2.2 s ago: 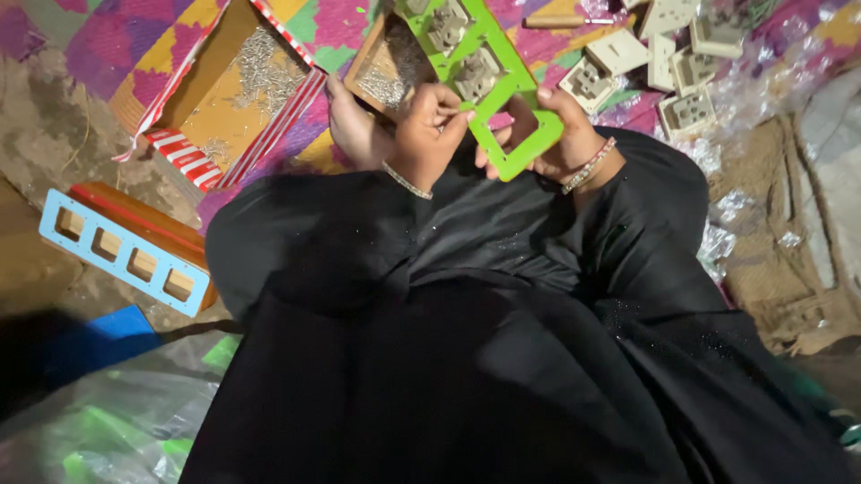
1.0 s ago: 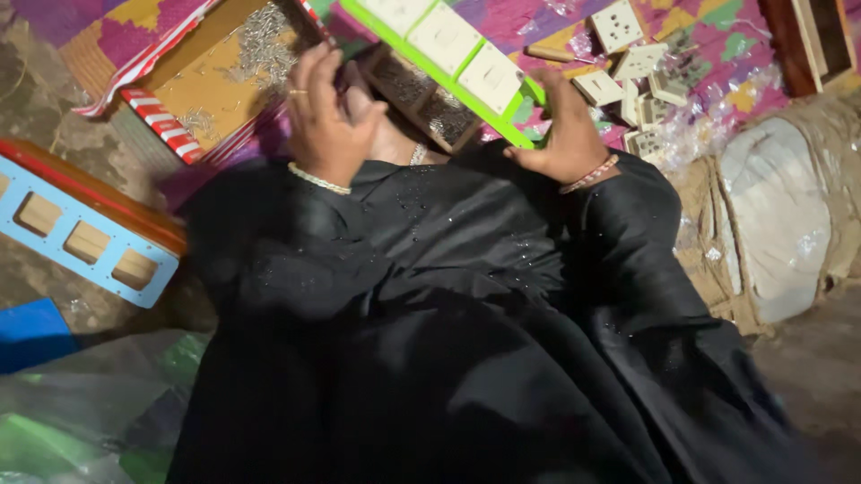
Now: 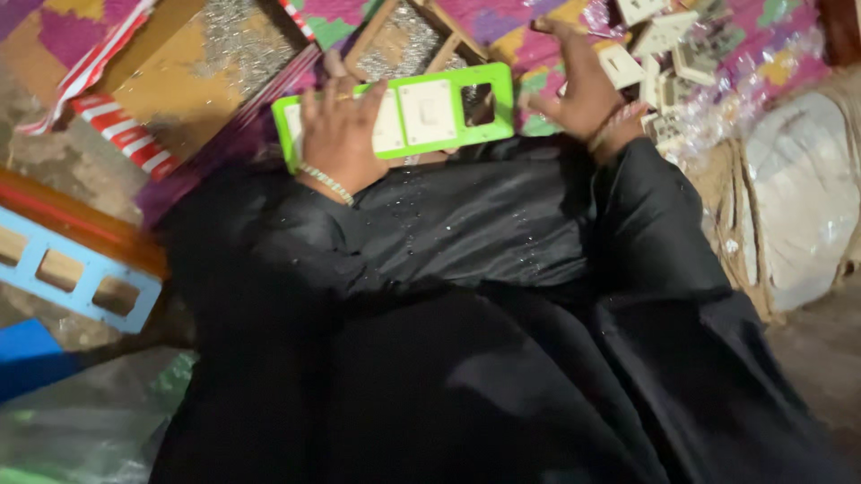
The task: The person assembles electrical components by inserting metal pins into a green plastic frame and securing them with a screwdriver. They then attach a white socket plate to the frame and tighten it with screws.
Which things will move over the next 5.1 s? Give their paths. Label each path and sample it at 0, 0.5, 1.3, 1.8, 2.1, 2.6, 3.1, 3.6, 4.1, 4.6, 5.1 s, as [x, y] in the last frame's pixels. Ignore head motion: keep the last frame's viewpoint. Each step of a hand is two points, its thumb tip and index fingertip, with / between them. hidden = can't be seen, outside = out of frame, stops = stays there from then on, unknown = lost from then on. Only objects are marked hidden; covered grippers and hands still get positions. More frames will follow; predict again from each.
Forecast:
green plastic switch frame: [396, 117] [407, 101] [399, 103] [401, 116] [401, 116] [403, 122] [427, 99] [417, 103] stops
white socket plate: [643, 7] [643, 3] outside [573, 12] [570, 14] [563, 9] [599, 45] [623, 33] [635, 24] [557, 91] [497, 175]
wooden-handled screwdriver: [554, 28] [554, 28] [554, 28] [554, 28] [554, 28] [554, 28] [554, 28] [554, 28] [469, 87] [376, 150] [387, 194]
left hand: [402, 158]/[381, 80] [393, 138]/[381, 73] [400, 154]/[381, 78] [406, 157]/[384, 85] [409, 155]/[385, 83] [400, 161]/[389, 91] [426, 121]/[405, 67] [556, 41]/[565, 6] [516, 57]/[520, 40] [363, 183]/[367, 160] [391, 248]/[396, 213]
right hand: [524, 109]/[551, 28] [656, 17]/outside outside [589, 33]/[598, 17] [583, 38]/[593, 21] [577, 31]/[589, 13] [585, 72]/[596, 57] [562, 66]/[569, 54] [584, 49]/[594, 35] [553, 85]/[561, 74] [510, 159]/[515, 151]

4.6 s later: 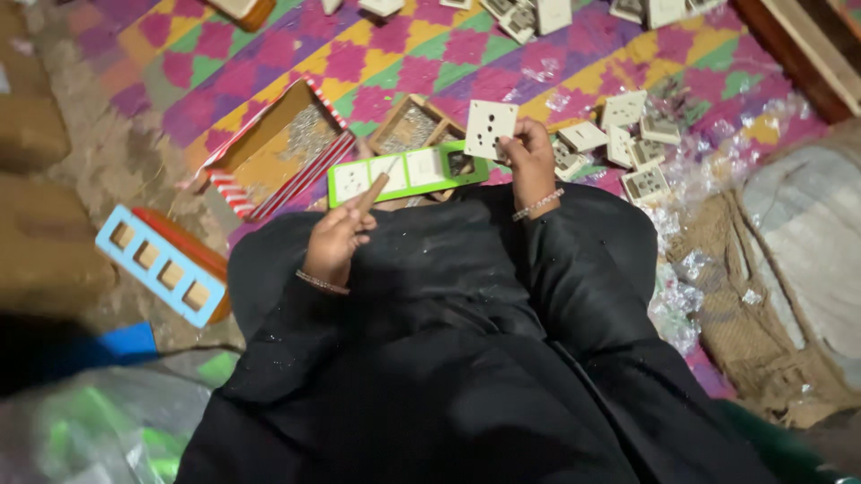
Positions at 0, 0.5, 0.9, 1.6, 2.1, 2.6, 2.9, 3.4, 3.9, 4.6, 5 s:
white socket plate: [491, 130] [460, 189] [461, 198] [467, 201] [453, 212] [442, 220] [440, 216] [430, 219] stops
wooden-handled screwdriver: [374, 190] [361, 199] [342, 211] [406, 232] [399, 236] [402, 236] [401, 234] [401, 229] [402, 228] [406, 220] [406, 220]
left hand: [357, 209]/[366, 196] [356, 240]/[366, 216] [345, 241]/[347, 225] [397, 254]/[395, 239] [396, 252]/[390, 232] [397, 253]/[392, 235] [397, 251]/[391, 233] [398, 239]/[394, 232] [401, 239]/[396, 231] [405, 233]/[398, 226] [407, 232]/[402, 228]
right hand: [505, 139]/[511, 131] [475, 197]/[479, 190] [478, 204]/[478, 196] [468, 215]/[475, 190] [455, 225]/[461, 191] [443, 234]/[447, 200] [439, 231]/[446, 203] [433, 236]/[437, 213] stops

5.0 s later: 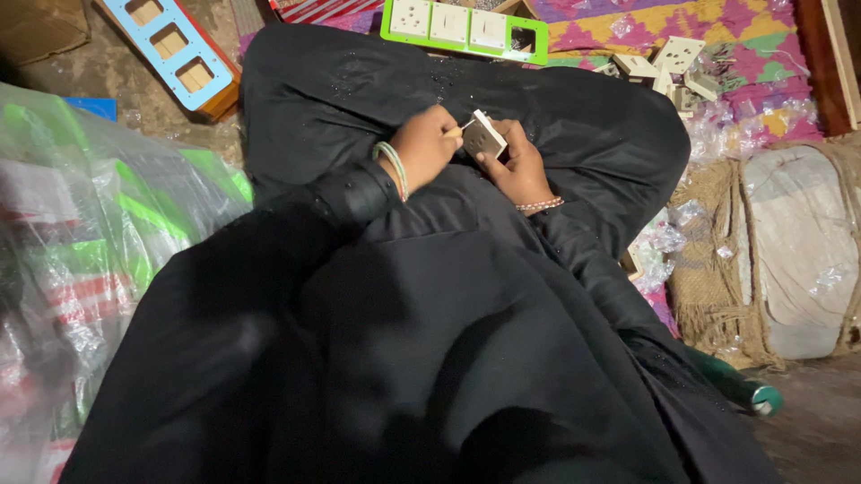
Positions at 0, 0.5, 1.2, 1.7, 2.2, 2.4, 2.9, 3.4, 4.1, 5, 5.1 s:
white socket plate: [483, 137] [502, 133] [519, 109] [512, 121] [500, 122] [496, 125] [494, 127] [494, 126] [481, 139] [496, 125] [504, 119]
wooden-handled screwdriver: [456, 130] [481, 123] [464, 126] [462, 126] [457, 124] [453, 126] [451, 128] [452, 124] [453, 129] [459, 123] [461, 125]
left hand: [459, 139]/[453, 135] [477, 139]/[472, 126] [465, 144]/[456, 130] [459, 140]/[448, 127] [457, 132]/[447, 124] [456, 131]/[447, 129] [452, 133]/[443, 129] [447, 138]/[442, 124] [454, 138]/[443, 127] [461, 131]/[451, 120] [461, 134]/[451, 125]
right hand: [480, 155]/[490, 127] [484, 138]/[507, 110] [524, 108]/[525, 100] [507, 121]/[519, 103] [489, 131]/[511, 109] [487, 136]/[507, 112] [486, 140]/[505, 119] [487, 138]/[506, 119] [475, 152]/[490, 126] [496, 127]/[512, 111] [507, 120]/[525, 104]

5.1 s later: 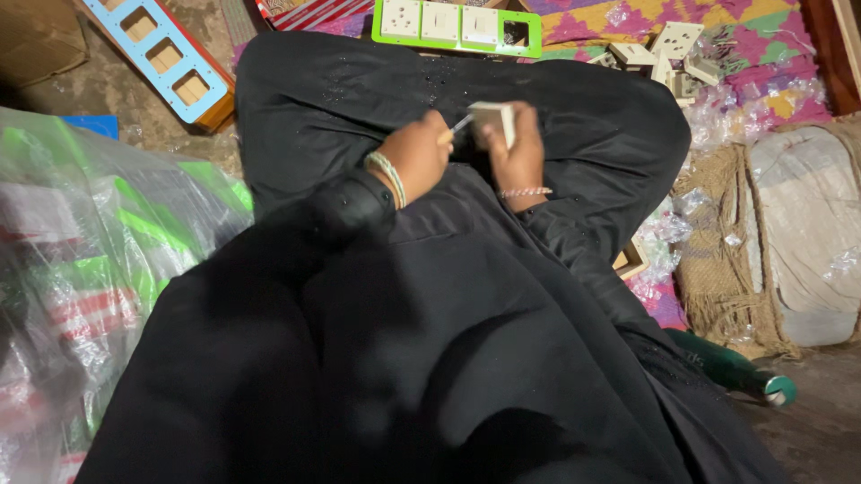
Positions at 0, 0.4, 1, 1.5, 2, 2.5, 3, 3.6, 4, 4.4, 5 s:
white socket plate: [492, 124] [494, 114] [465, 145] [477, 136] [479, 129] [465, 136] [479, 124] [507, 115] [498, 120] [478, 133] [472, 134]
wooden-handled screwdriver: [449, 133] [438, 113] [442, 104] [440, 120] [441, 128] [440, 129] [445, 127] [448, 136] [444, 141] stops
left hand: [450, 142]/[439, 134] [454, 136]/[438, 117] [447, 129]/[443, 111] [440, 131]/[433, 116] [438, 137]/[427, 132] [437, 138]/[426, 134] [446, 137]/[432, 131] [446, 145]/[432, 142] stops
right hand: [496, 124]/[512, 107] [505, 126]/[509, 104] [458, 156]/[457, 126] [467, 140]/[478, 122] [466, 135]/[486, 118] [459, 150]/[474, 125] [476, 128]/[495, 114] [513, 109]/[516, 102] [497, 120]/[509, 110] [468, 144]/[490, 128] [463, 140]/[481, 113]

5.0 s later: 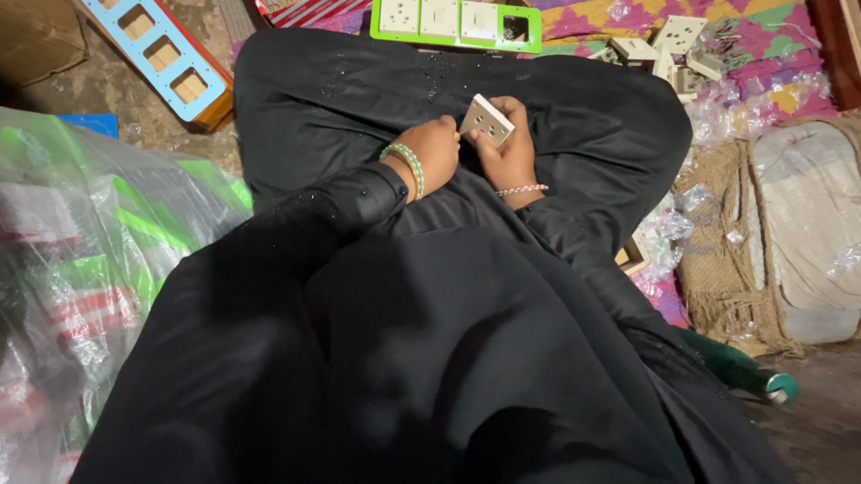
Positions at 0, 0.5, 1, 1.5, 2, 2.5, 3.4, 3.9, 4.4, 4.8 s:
white socket plate: [486, 124] [505, 116] [492, 125] [482, 118] [472, 123] [473, 99] outside outside outside outside
wooden-handled screwdriver: [456, 134] [442, 115] [439, 118] [444, 106] [436, 89] [441, 69] [538, 34] [546, 43] [554, 52] [554, 52]
left hand: [456, 141]/[445, 137] [444, 125]/[434, 114] [450, 137]/[439, 129] [453, 131]/[449, 114] [450, 105]/[448, 87] [449, 68]/[449, 49] [541, 25]/[549, 9] [467, 21]/[469, 10] [475, 16]/outside [469, 13]/outside
right hand: [477, 130]/[496, 101] [522, 109]/[519, 94] [538, 104]/[501, 96] [523, 116]/[491, 90] [490, 152]/[495, 112] [493, 101]/[494, 99] outside outside outside outside

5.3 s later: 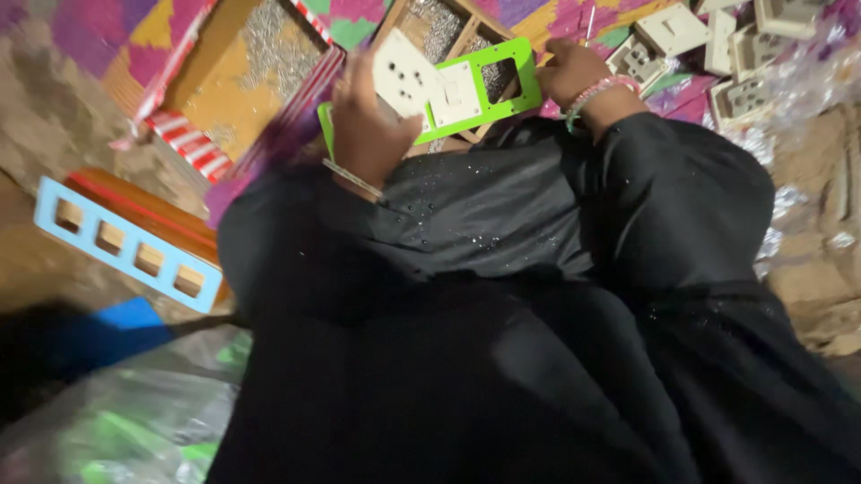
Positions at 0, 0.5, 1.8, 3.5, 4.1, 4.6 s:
green plastic switch frame: [433, 104] [433, 104] [438, 104] [474, 27] [460, 33] [439, 34]
white socket plate: [404, 75] [517, 90] [501, 83] [541, 38] [526, 46] [515, 54]
left hand: [413, 117]/[374, 50] [509, 123]/[498, 54] [474, 148]/[449, 63] [476, 125]/[474, 112] [472, 116]/[464, 108] [300, 69]/[276, 52]
right hand: [537, 71]/[550, 45] [536, 75]/[536, 68] [522, 96]/[540, 63] [540, 79]/[564, 15] [528, 81]/[539, 12] [515, 81]/[523, 21]

